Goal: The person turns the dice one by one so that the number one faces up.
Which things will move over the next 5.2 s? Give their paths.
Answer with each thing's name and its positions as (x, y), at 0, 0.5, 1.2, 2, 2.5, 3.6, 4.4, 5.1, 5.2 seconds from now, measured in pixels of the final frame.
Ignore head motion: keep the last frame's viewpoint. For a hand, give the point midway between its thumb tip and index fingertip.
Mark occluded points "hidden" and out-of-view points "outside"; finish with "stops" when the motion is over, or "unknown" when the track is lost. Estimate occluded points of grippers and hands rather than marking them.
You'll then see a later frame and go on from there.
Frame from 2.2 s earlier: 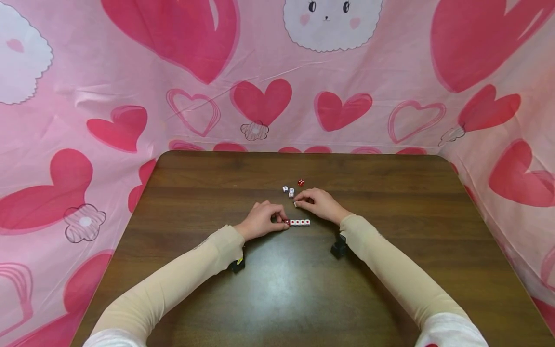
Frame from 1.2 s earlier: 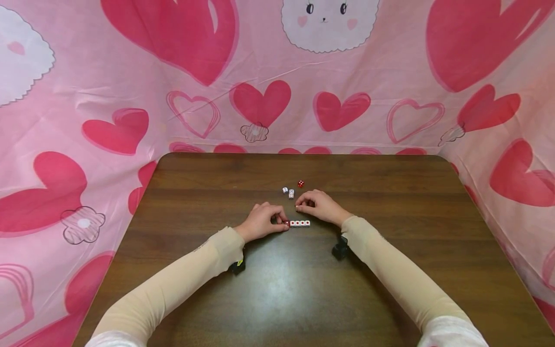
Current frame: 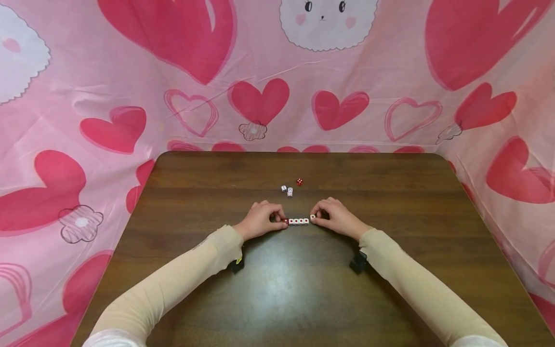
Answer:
white die: (284, 188) (284, 188) (284, 188) (284, 188) (284, 188) hidden (283, 193) (281, 201) (280, 203)
left hand: (286, 226) (286, 226) (287, 225) (287, 226) (284, 207) (285, 190) (284, 195) (281, 205) (281, 206)

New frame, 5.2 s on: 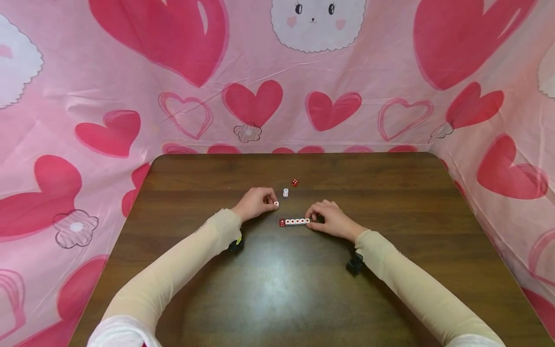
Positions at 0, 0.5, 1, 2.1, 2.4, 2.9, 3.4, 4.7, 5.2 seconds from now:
white die: (276, 203) (274, 212) (275, 220) stops
left hand: (277, 207) (275, 215) (275, 224) (277, 226) (276, 220) (276, 201) (283, 196) (283, 199) (279, 205)

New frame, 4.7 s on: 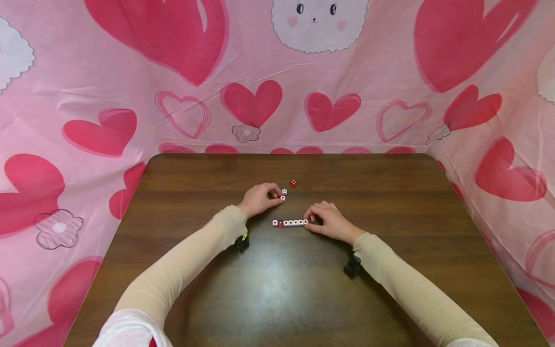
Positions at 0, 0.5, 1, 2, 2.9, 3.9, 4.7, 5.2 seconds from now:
white die: (283, 198) (279, 203) (271, 212) (270, 222) stops
left hand: (282, 200) (278, 206) (270, 216) (268, 226) (268, 204) (285, 192) stops

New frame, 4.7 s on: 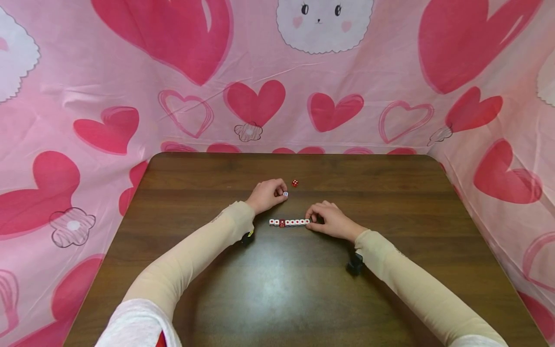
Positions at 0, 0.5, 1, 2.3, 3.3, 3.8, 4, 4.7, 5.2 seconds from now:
white die: (285, 194) (286, 194) (285, 196) (284, 198) (274, 209) (267, 218) stops
left hand: (287, 196) (286, 196) (285, 198) (286, 200) (275, 213) (267, 222) stops
right hand: (308, 225) (308, 225) (307, 226) (307, 225) (308, 225) (308, 225) (308, 225) (307, 226) (306, 206)

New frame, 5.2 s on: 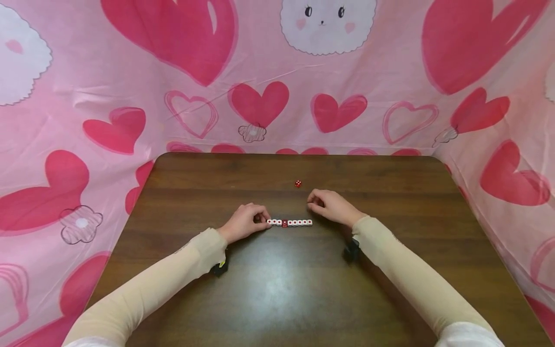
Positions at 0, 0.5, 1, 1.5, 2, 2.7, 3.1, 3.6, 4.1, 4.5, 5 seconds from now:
red die: (297, 183) (297, 183) (298, 185) (300, 186) (302, 188) (301, 187) (302, 189) (304, 190) stops
right hand: (309, 207) (304, 189) (297, 182) (299, 186) (301, 190) (300, 188) (302, 191) (302, 192) stops

